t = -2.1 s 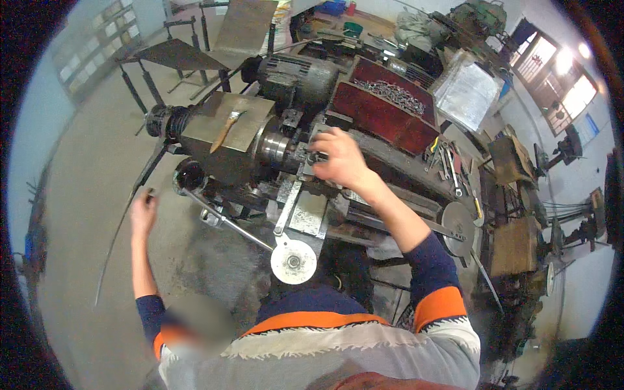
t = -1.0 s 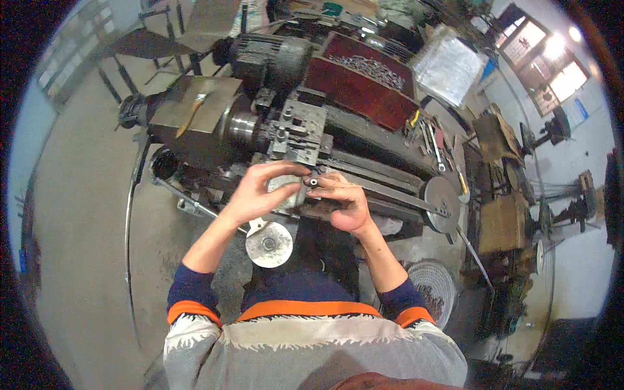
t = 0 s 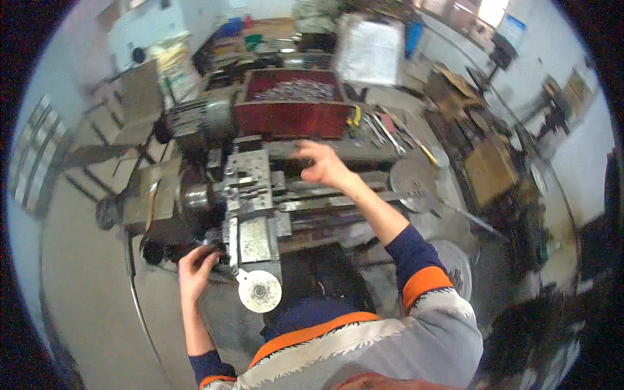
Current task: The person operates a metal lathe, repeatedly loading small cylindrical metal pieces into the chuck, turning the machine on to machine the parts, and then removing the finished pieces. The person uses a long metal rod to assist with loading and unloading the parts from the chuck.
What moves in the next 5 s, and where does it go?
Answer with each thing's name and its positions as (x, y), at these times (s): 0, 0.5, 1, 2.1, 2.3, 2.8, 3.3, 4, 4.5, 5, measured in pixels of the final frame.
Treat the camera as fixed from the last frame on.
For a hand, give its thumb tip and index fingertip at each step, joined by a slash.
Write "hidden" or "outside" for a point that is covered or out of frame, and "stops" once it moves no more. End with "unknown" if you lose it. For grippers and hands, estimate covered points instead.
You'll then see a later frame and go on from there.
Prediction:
long curved metal clamping lever: (136, 302) (136, 302) (136, 302) (136, 302) (136, 302) (136, 302) (136, 302) (140, 336) (126, 327) (102, 311)
small cylindrical metal piece: hidden hidden hidden (303, 222) (289, 219) (264, 208) (259, 216) (231, 188) (241, 184) (242, 185)
left hand: (214, 256)/(212, 250) (207, 259)/(201, 251) (201, 259)/(196, 253) (285, 240)/(281, 238) (262, 236)/(264, 237) (230, 234)/(238, 238) (230, 236)/(237, 241) (155, 341)/(144, 334) (136, 346)/(133, 344) (115, 305)/(107, 298)
right hand: (307, 172)/(293, 153) (437, 260)/(439, 256) (414, 276)/(416, 273) (309, 255)/(290, 239) (294, 244)/(268, 238) (266, 247)/(240, 235) (258, 250)/(238, 244) (229, 202)/(221, 197) (233, 200)/(223, 196) (234, 200)/(224, 195)

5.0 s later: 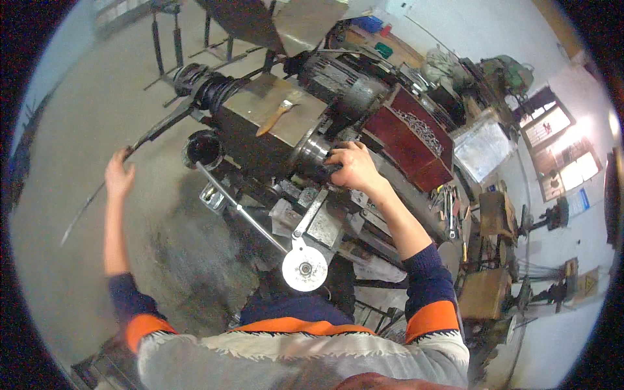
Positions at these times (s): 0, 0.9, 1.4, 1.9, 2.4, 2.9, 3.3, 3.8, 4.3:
long curved metal clamping lever: (122, 161) (143, 166) stops
chrome feed lever with white disc: (244, 212) (245, 215) (248, 216) (247, 218) (239, 215) (224, 256) (223, 251) (224, 264) (222, 265)
steel feed lever with grey disc: hidden (456, 304) (447, 321) (441, 321) (447, 321) (446, 322) (441, 324) (456, 314) (463, 314)
lathe tool carriage: (346, 193) (339, 171) (349, 172) (349, 173) (347, 172) (345, 186) (344, 184) (346, 187) (344, 194)
small cylindrical metal piece: (328, 164) (313, 159) hidden hidden hidden hidden hidden hidden hidden
left hand: (126, 163)/(124, 150) (192, 171)/(189, 170) (204, 155)/(201, 159) (203, 160)/(197, 156) (197, 163)/(193, 160) (157, 231)/(153, 230) (158, 226)/(153, 222) (153, 246)/(149, 246) (177, 201)/(170, 194)
right hand: (340, 177)/(332, 165) (451, 301)/(457, 293) (443, 321)/(445, 321) (434, 323)/(438, 324) (440, 320)/(445, 322) (440, 320)/(442, 325) (435, 324)/(436, 329) (451, 311)/(454, 314) (437, 311)/(450, 305)

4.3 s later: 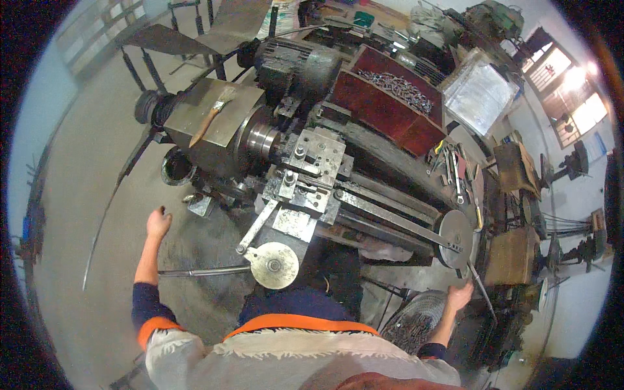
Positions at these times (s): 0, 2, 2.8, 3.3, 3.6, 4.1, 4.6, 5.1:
long curved metal clamping lever: (113, 193) (128, 251) (127, 232) (132, 240) (135, 233) (104, 197) (110, 197) (110, 197)
small cylindrical metal piece: hidden (273, 150) (273, 168) (285, 149) (282, 150) (286, 148) (281, 148) (281, 148)
left hand: (168, 216)/(162, 211) (150, 189)/(157, 192) (256, 178)/(255, 172) (142, 247)/(134, 244) (140, 243)/(135, 238) (101, 209)/(99, 204) (197, 204)/(196, 198) (161, 229)/(158, 220)
right hand: (455, 288)/(470, 280) (292, 163)/(272, 149) (298, 177)/(284, 168) (291, 155)/(291, 148) (285, 156)/(288, 153) (292, 155)/(295, 148) (373, 172)/(369, 157) (468, 253)/(473, 245)

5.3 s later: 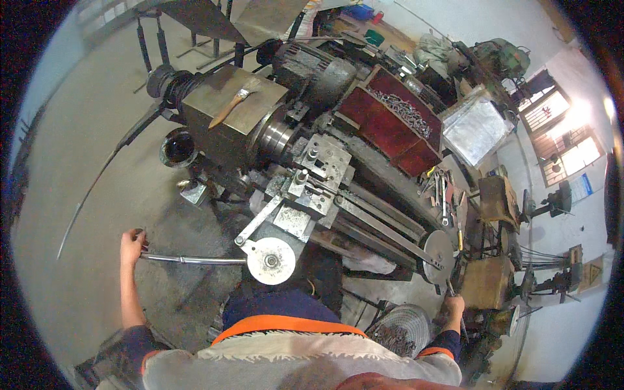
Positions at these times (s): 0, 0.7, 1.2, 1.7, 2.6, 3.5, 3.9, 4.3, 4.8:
long curved metal clamping lever: (102, 171) (102, 171) (102, 171) (102, 171) (102, 171) (102, 171) (102, 171) (95, 179) (138, 177)
chrome feed lever with white disc: (193, 259) (191, 245) (190, 244) (209, 213) (216, 212) (211, 209) stops
steel feed lever with grey disc: (454, 302) (433, 315) (434, 315) (445, 312) (457, 304) (457, 309) stops
lathe tool carriage: (319, 175) (315, 170) (315, 170) (322, 161) stops
left hand: (143, 233)/(141, 230) (138, 205)/(137, 203) (135, 206)/(134, 202) (171, 157)/(167, 153) (183, 151)/(177, 147) (196, 187)/(186, 187) (176, 198)/(170, 192) (98, 184)/(87, 179) (141, 204)/(129, 191)
right hand: (448, 297)/(453, 295) (427, 316)/(431, 316) (429, 312)/(434, 314) (440, 305)/(444, 309) (452, 296)/(456, 298) (407, 298)/(412, 291) (407, 224)/(411, 207) (284, 161)/(287, 152) (305, 176)/(300, 162)

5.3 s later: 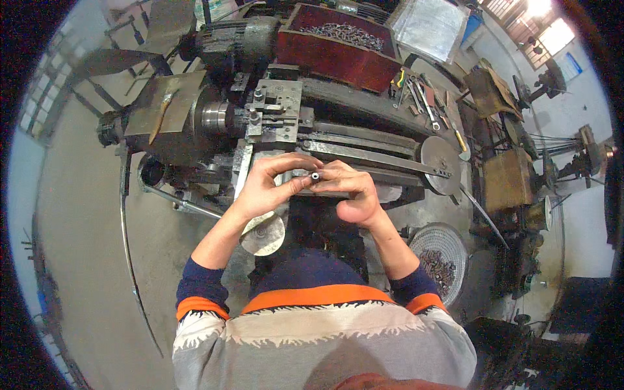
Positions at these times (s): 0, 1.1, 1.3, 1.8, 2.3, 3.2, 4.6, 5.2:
long curved metal clamping lever: (125, 239) (125, 239) (125, 239) (125, 239) (125, 239) (125, 239) (121, 244) (92, 233)
small cylindrical metal piece: hidden hidden hidden hidden (420, 252) (306, 191) (244, 117) (240, 116)
left hand: (309, 184)/(317, 166) (220, 182)/(216, 175) (217, 187)/(211, 180) (210, 185)/(206, 177) (211, 183)/(206, 176) (307, 191)/(298, 193) (132, 257)/(127, 255) (113, 214)/(107, 208)
right hand: (333, 212)/(316, 187) (342, 109)/(338, 88) (370, 176)/(367, 160) (422, 262)/(424, 256) (416, 257)/(420, 253) (327, 226)/(310, 198) (255, 125)/(247, 116) (274, 119)/(259, 104)

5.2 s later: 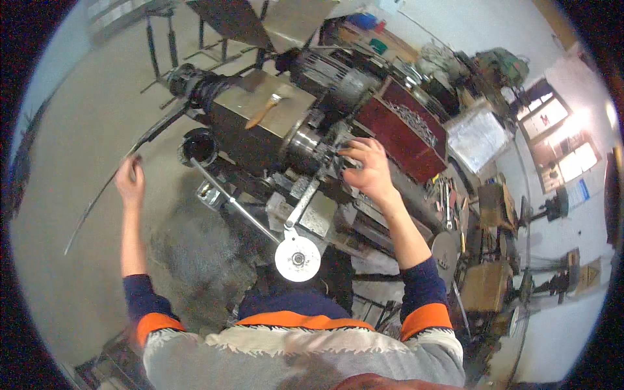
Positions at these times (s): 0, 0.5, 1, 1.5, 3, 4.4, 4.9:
long curved metal clamping lever: (117, 170) (128, 163) stops
chrome feed lever with white disc: (236, 203) (236, 203) (235, 206) (235, 212) (209, 245) (206, 263) (206, 263)
steel feed lever with grey disc: (460, 307) (460, 307) (458, 307) (439, 316) (439, 315) (464, 302) (464, 302)
lathe tool carriage: (341, 171) (341, 171) (345, 165) (343, 166) (336, 175) (330, 179) (330, 179)
left hand: (137, 165)/(135, 154) (192, 186)/(193, 184) (187, 157)/(185, 159) (195, 158)/(189, 153) (156, 221)/(148, 219) (207, 190)/(202, 194) (197, 195)/(193, 190)
right hand: (349, 171)/(344, 152) (437, 261)/(439, 251) (450, 302)/(454, 301) (434, 312)/(438, 314) (435, 313)/(437, 317) (419, 304)/(421, 301) (419, 213)/(422, 199)

